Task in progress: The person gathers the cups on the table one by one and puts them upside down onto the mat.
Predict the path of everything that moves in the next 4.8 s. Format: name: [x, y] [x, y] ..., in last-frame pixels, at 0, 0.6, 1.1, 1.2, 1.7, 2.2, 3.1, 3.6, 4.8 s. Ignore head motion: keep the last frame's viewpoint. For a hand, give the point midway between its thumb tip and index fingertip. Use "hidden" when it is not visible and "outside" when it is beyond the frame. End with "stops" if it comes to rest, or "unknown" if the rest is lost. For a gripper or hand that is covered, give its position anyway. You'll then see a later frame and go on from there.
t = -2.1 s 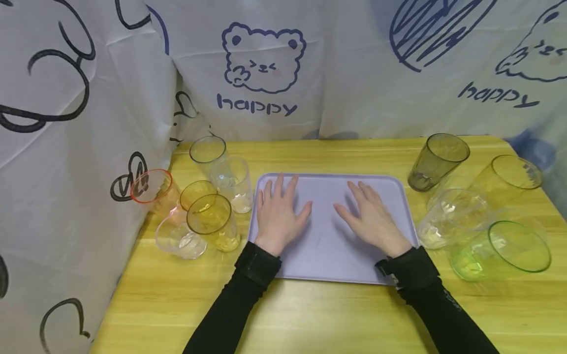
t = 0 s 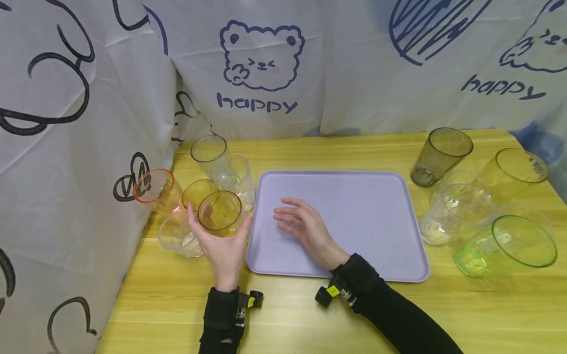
tall amber plastic cup: [222, 218] [226, 212] [261, 180] [271, 174] [294, 173] [309, 178] [323, 173] [335, 173] [337, 188]
left hand: [224, 207] [233, 201] [267, 173] [275, 166] [290, 161] [296, 164] [292, 160] [314, 172] [326, 187]
right hand: [285, 203] [294, 196] [318, 178] [323, 175] [327, 175] [329, 170] [345, 163] [351, 163] [334, 176]

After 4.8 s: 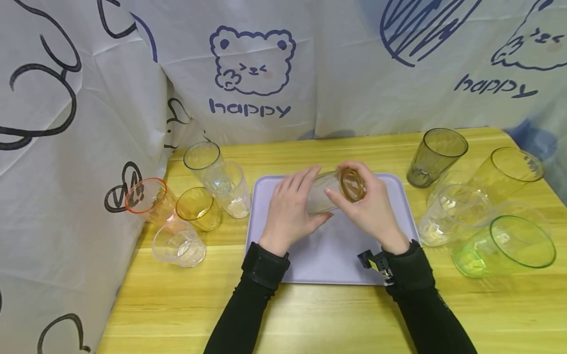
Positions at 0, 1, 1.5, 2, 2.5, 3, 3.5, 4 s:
tall amber plastic cup: [332, 191] [327, 191] [313, 187] [289, 178] [276, 174] [274, 174] [272, 174] [268, 175]
left hand: [321, 191] [320, 193] [313, 191] [292, 182] [281, 178] [279, 179] [274, 178] [270, 177]
right hand: [328, 180] [321, 180] [345, 169] [355, 173] [343, 178] [338, 179] [333, 183] [332, 185]

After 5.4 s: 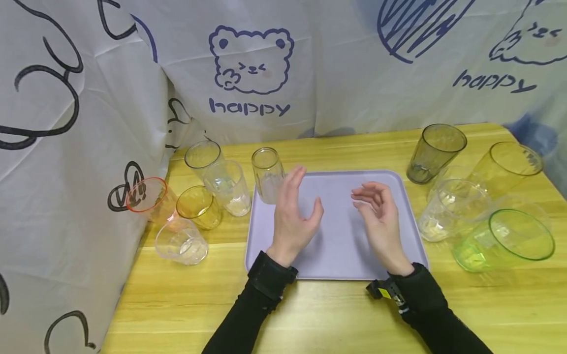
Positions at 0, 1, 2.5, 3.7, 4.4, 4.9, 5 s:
tall clear plastic cup: [450, 210] [450, 210] [446, 198] [414, 175] [366, 167] [351, 169] [349, 170]
left hand: [309, 183] [330, 191] [345, 189] [324, 179] [316, 171] [323, 173] [324, 173]
right hand: [355, 193] [435, 238] [439, 187] [417, 167] [383, 152] [369, 152] [366, 153]

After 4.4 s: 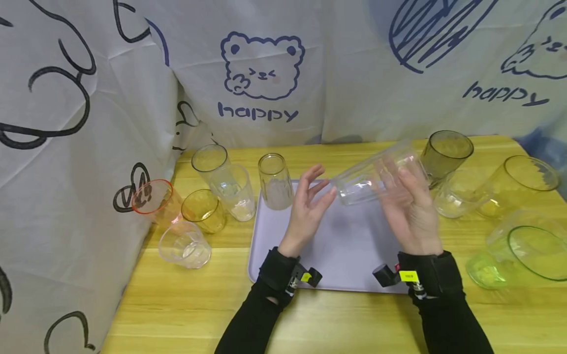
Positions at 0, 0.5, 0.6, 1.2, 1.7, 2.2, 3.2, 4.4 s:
tall clear plastic cup: [377, 176] [360, 177] [358, 178] [356, 178] [348, 180] [338, 192] [334, 208] [329, 184]
left hand: [324, 178] [331, 180] [331, 180] [330, 182] [321, 178] [317, 180] [329, 193] [288, 169]
right hand: [393, 162] [379, 161] [376, 162] [376, 164] [375, 167] [353, 184] [326, 214] [321, 190]

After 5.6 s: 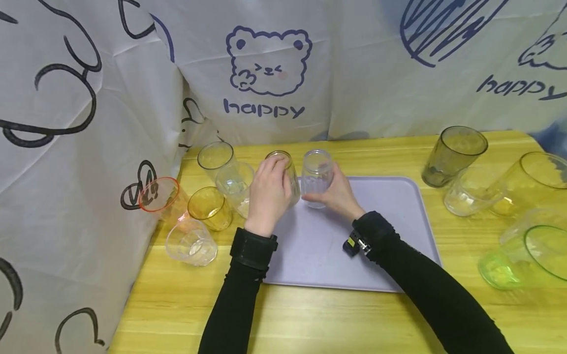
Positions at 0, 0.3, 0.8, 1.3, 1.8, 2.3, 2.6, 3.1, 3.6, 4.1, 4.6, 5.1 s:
lavender plastic tray: [347, 232] [347, 232] [347, 232] [345, 229] [345, 220] stops
left hand: [285, 166] [286, 166] [287, 167] [287, 165] [286, 159] [287, 157] [282, 159] [243, 158] [237, 160] [240, 165] [241, 167] [236, 163]
right hand: [310, 179] [313, 184] [316, 187] [314, 184] [313, 178] [315, 178] [319, 177] [319, 171] [309, 181] [300, 187] stops

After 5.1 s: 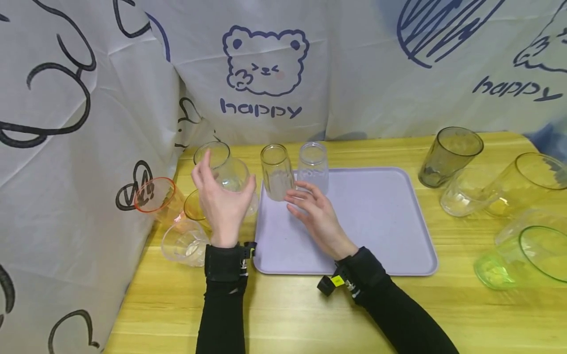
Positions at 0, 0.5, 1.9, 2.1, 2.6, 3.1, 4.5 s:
tall clear plastic cup: [237, 185] [247, 184] [315, 170] [332, 173] [338, 172] [344, 174] [351, 173]
left hand: [233, 163] [236, 159] [272, 159] [289, 161] [297, 165] [296, 164] [308, 169]
right hand: [294, 191] [302, 183] [332, 166] [334, 164] [338, 163] [346, 167] [341, 164]

